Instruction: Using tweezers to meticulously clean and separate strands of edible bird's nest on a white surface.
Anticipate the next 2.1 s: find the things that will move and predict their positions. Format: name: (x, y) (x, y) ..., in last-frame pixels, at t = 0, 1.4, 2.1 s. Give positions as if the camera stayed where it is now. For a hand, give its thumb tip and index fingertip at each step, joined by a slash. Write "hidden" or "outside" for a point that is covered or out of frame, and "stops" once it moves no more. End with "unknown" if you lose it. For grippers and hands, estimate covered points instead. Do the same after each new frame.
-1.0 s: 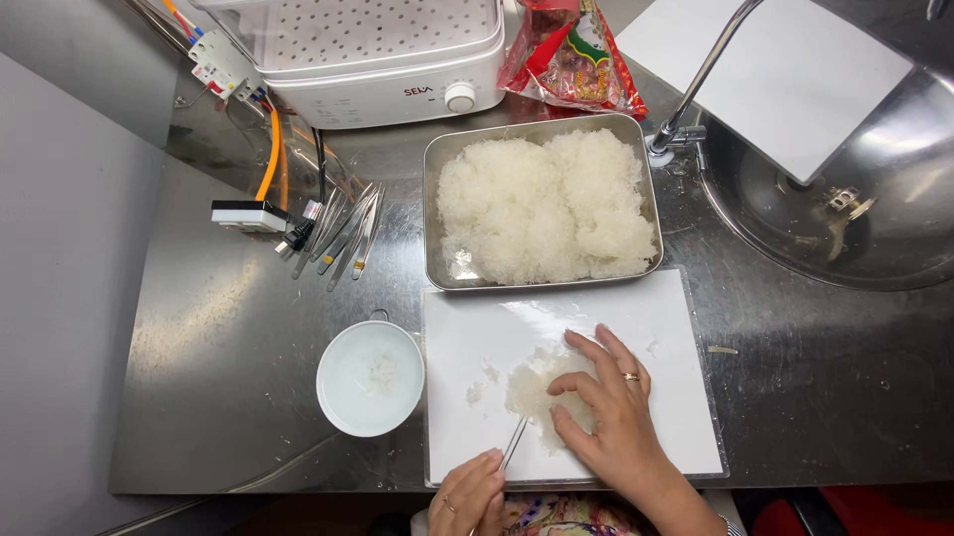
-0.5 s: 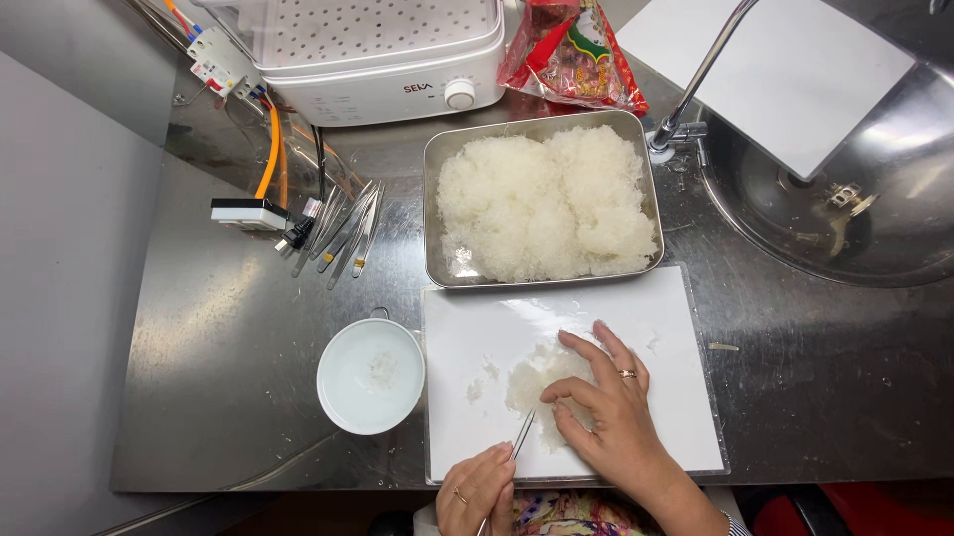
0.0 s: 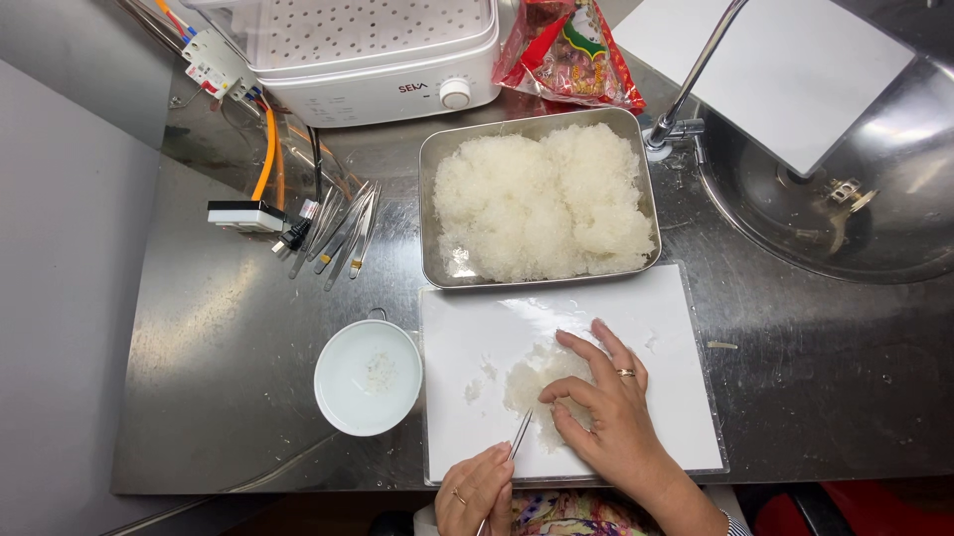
left hand: (505, 484)/(511, 464) (482, 477)/(496, 460) (481, 477)/(496, 461)

